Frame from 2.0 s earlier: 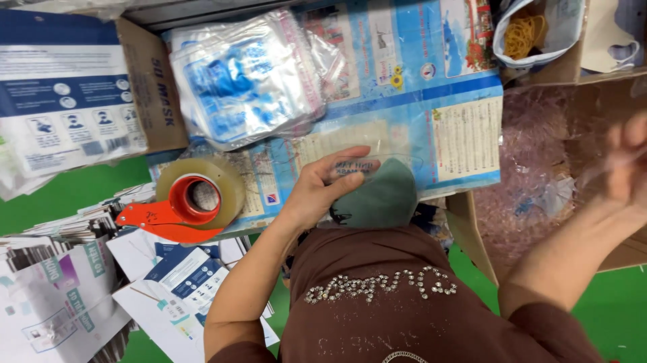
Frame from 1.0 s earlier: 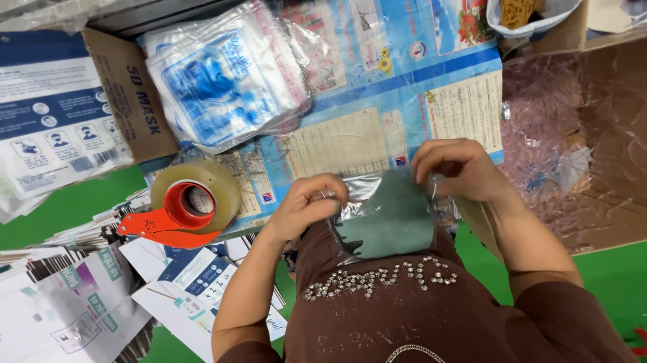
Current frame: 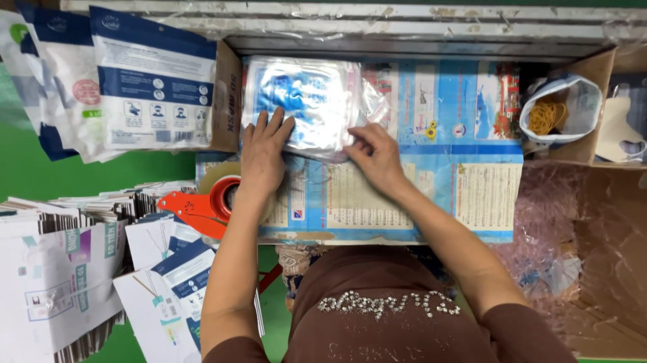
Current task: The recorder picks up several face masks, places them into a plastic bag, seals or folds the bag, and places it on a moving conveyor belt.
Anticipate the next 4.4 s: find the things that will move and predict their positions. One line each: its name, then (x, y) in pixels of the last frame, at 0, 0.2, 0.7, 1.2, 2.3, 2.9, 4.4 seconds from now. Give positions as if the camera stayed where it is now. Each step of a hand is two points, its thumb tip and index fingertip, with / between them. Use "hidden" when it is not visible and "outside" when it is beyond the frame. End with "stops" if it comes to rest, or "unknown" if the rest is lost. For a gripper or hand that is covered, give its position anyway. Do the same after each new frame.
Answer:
stack of green face masks: hidden hidden outside outside (428, 168) (403, 205) (384, 117)
clear self-seal plastic bag: (301, 106) (301, 106) (301, 106) (301, 106) (301, 106) (301, 106) (292, 84)
left hand: (272, 148)/(290, 117) (270, 144)/(291, 112) (404, 189)/(409, 179) (414, 185)/(420, 180) (355, 165)/(392, 167) (390, 216)/(399, 188) (323, 118)/(323, 110)
right hand: (347, 148)/(348, 131) (348, 149)/(350, 129) (421, 50)/(439, 15) outside (423, 206)/(433, 169) (401, 199)/(404, 177) (366, 137)/(372, 120)

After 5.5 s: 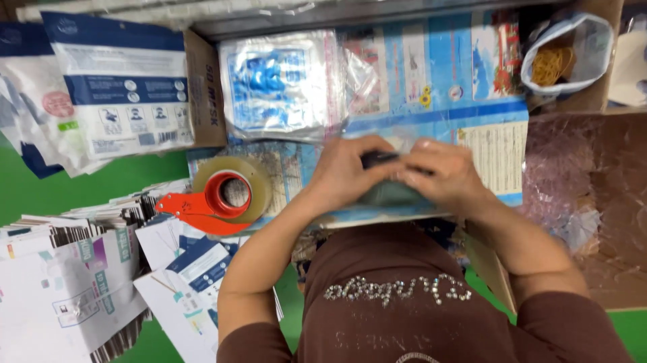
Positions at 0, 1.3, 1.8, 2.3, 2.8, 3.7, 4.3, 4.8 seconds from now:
stack of green face masks: hidden (476, 179) (589, 153) (522, 212) (512, 199) outside stops
clear self-seal plastic bag: (389, 173) (424, 177) (480, 170) (478, 224) (469, 197) outside stops
thin plastic peel-off strip: hidden hidden (518, 173) (531, 162) stops
left hand: (397, 177)/(388, 160) (390, 172)/(382, 123) (398, 173)/(412, 157) (373, 200)/(385, 202) (376, 177)/(371, 167) (431, 168)/(438, 164) stops
right hand: (408, 177)/(403, 164) (546, 101)/(549, 101) (521, 198)/(534, 182) (468, 200)/(464, 197) (476, 148)/(481, 128) (465, 114)/(470, 106) stops

